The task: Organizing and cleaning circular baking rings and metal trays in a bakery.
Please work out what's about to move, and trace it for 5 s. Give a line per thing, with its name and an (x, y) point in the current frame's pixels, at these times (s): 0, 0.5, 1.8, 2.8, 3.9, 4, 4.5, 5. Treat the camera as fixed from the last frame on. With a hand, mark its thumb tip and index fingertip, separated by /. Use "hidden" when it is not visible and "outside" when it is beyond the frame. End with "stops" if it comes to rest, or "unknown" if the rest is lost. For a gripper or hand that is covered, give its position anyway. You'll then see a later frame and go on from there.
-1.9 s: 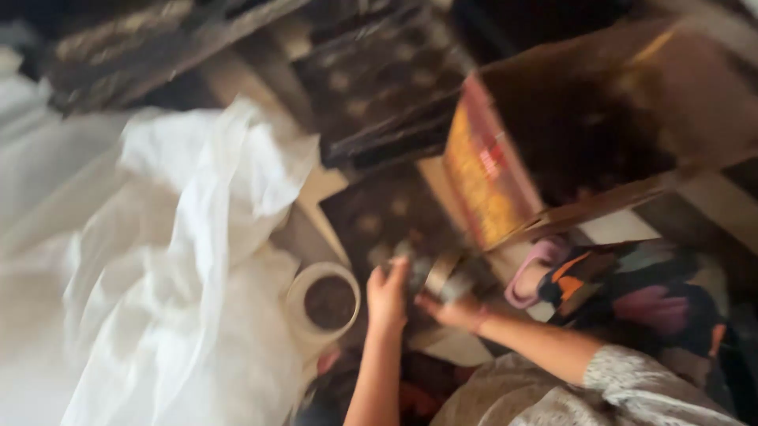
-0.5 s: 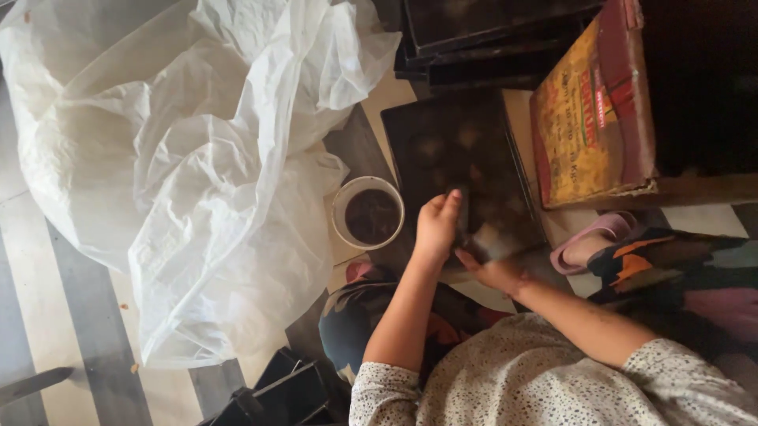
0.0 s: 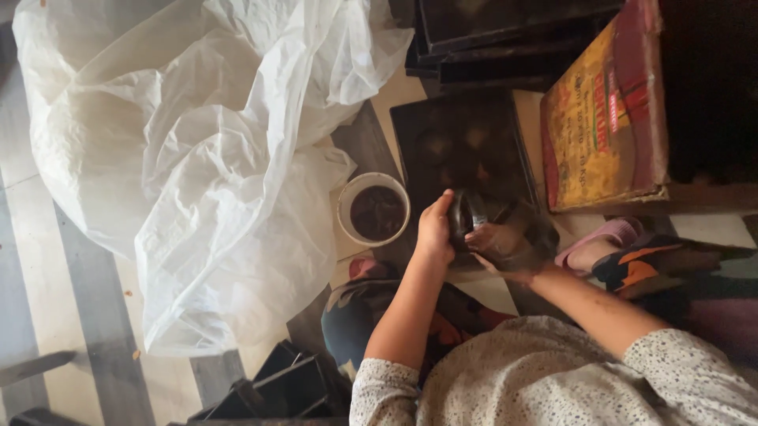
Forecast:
small bunch of metal baking rings: (488, 222) (496, 218) (494, 218) (500, 213) (494, 201) (496, 195) (481, 206) (478, 191)
left hand: (452, 193)/(462, 203) (468, 199)/(469, 217) (472, 202)/(480, 218) (467, 197)/(472, 216) (448, 205)/(435, 194) (451, 205)/(440, 197) (465, 194)/(471, 204) (470, 198)/(471, 209)
right hand: (475, 250)/(471, 238) (465, 250)/(463, 234) (470, 253)/(473, 232) (469, 246)/(464, 234) (475, 222)/(483, 227) (473, 209)/(473, 209) (476, 251)/(479, 242) (477, 237)/(475, 230)

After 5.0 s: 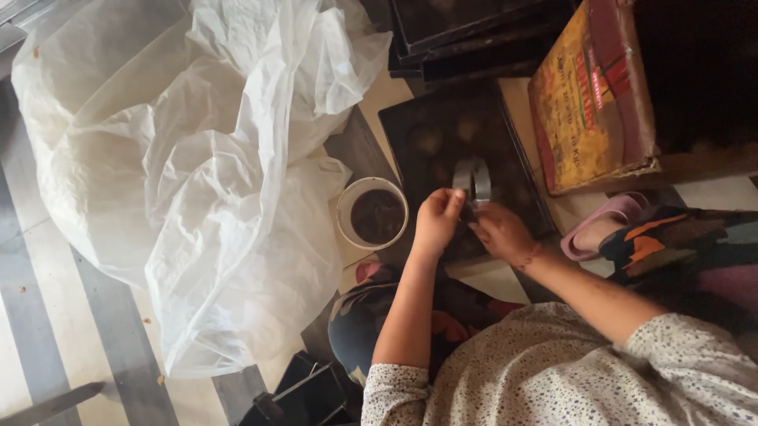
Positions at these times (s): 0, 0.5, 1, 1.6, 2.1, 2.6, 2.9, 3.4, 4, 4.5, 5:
small bunch of metal baking rings: (473, 183) (461, 225) (457, 189) stops
left hand: (460, 192)/(462, 203) (453, 208)/(445, 213) (445, 220)/(434, 202) (444, 208)/(434, 199) (439, 228)/(430, 224) (430, 234)/(418, 230) (433, 235)/(421, 230) (427, 244)/(414, 236) (429, 244)/(416, 236) (438, 244)/(425, 237) (592, 158)/(582, 143)
right hand: (473, 230)/(470, 223) (485, 264)/(475, 249) (699, 187)/(685, 175) (685, 101)/(678, 92) (577, 158)/(577, 154) (596, 154)/(588, 152) (587, 149)/(580, 145) (591, 143)/(588, 134) (582, 179)/(580, 167) (599, 147)/(592, 138) outside/(745, 43)

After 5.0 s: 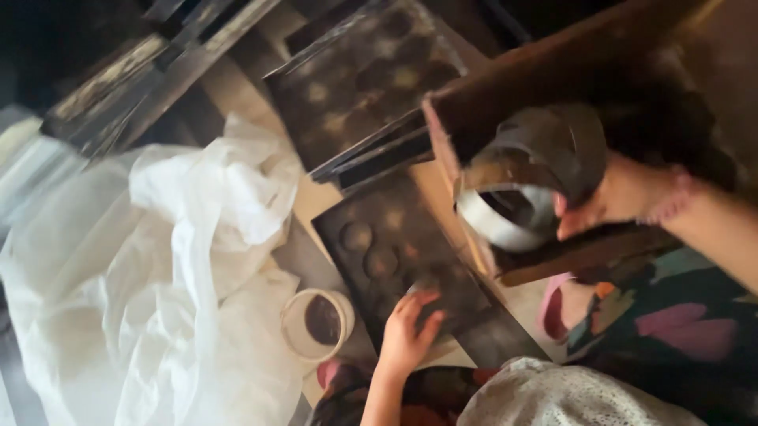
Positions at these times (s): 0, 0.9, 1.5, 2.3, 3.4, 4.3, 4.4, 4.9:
large bunch of metal baking rings: (531, 178) (421, 274) (448, 276) (446, 268) (454, 263) (419, 285) (418, 284) (420, 261)
left hand: (437, 315)/(430, 296) (399, 295)/(379, 266) (430, 296)/(395, 268) (414, 285)/(380, 266) (413, 252)/(439, 250) (373, 273)/(417, 265) (373, 285)/(413, 266) (387, 269)/(412, 263)
right hand: (563, 229)/(554, 202) (430, 308)/(437, 284) (437, 302)/(449, 276) (448, 293)/(450, 274) (449, 269)/(448, 258) (489, 268)/(441, 273) (489, 272)/(439, 267) (464, 264)/(434, 254)

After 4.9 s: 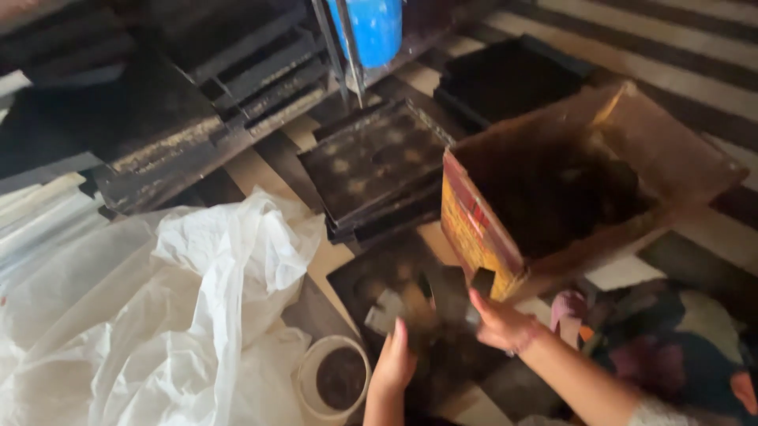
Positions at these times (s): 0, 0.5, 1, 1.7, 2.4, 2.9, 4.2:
large bunch of metal baking rings: (426, 308) (433, 303) (435, 313) (435, 300) (390, 313) (396, 314) (396, 312)
left hand: (396, 325)/(415, 324) (404, 309)/(415, 306) (389, 318)/(413, 300) (459, 336)/(439, 296) (419, 311)/(406, 295) (423, 310)/(413, 305) (418, 308)/(404, 305)
right hand: (470, 288)/(440, 295) (487, 286)/(473, 296) (478, 288)/(466, 301) (446, 301)/(449, 306) (436, 338)/(437, 329) (431, 340)/(434, 335) (458, 316)/(453, 310)

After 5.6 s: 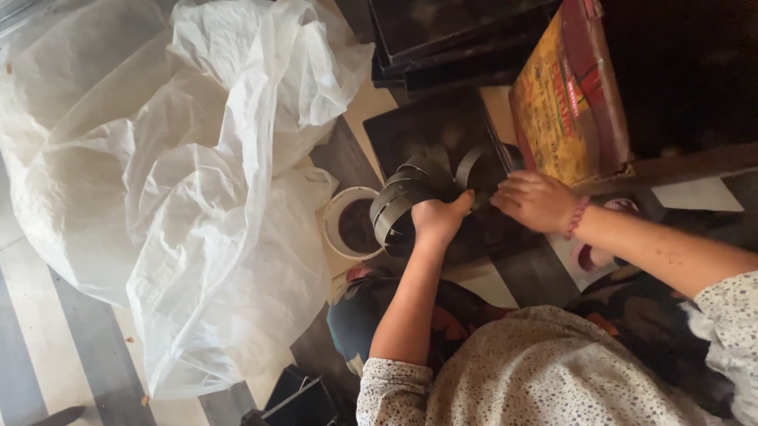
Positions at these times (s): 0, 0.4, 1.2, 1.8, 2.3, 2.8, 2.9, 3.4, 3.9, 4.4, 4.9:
large bunch of metal baking rings: (436, 199) (434, 199) (432, 203) (439, 202) (429, 202) (422, 201) (422, 199) (378, 196) (317, 195) (316, 169) (314, 163)
single metal baking ring: hidden hidden hidden hidden hidden hidden hidden (484, 220) (476, 202) (423, 139) (423, 139)
left hand: (469, 188)/(449, 182) (473, 196)/(452, 198) (475, 207)/(455, 201) (480, 199)/(457, 180) (464, 196)/(453, 179) (465, 197)/(455, 177) (464, 193)/(455, 176) (400, 174)/(400, 166) (319, 187)/(318, 179) (309, 173)/(314, 168) (308, 165)/(307, 161)
right hand: (501, 211)/(495, 202) (492, 226)/(487, 220) (495, 214)/(481, 198) (483, 224)/(493, 224) (482, 227)/(482, 223) (494, 208)/(478, 199) (493, 209)/(480, 198) (502, 246)/(513, 251) (491, 235)/(490, 229) (399, 226)/(397, 216) (401, 205)/(399, 203)

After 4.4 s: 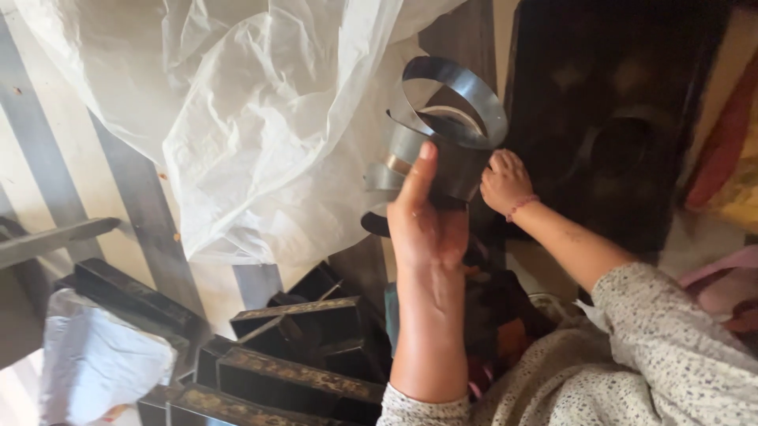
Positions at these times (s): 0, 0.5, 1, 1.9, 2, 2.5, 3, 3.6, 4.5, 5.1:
large bunch of metal baking rings: (436, 142) (437, 128) (457, 136) (549, 210) (573, 237) (583, 272) (573, 271) (566, 234) (591, 274) (602, 280)
left hand: (425, 151)/(432, 133) (428, 136)/(424, 113) (459, 149)/(445, 124) (602, 233)/(599, 205) (609, 241)/(610, 218) (627, 269)/(629, 246) (628, 276)/(624, 252) (640, 286)/(642, 255) (628, 262)/(640, 268) (638, 279)/(642, 265)
right hand: (483, 179)/(486, 165) (501, 161)/(499, 154) (433, 169)/(423, 169) (595, 262)/(602, 244) (587, 288)/(598, 274) (599, 336)/(608, 331) (610, 327)/(620, 325) (575, 281)/(593, 285) (611, 329)/(629, 290) (589, 330)/(601, 307)

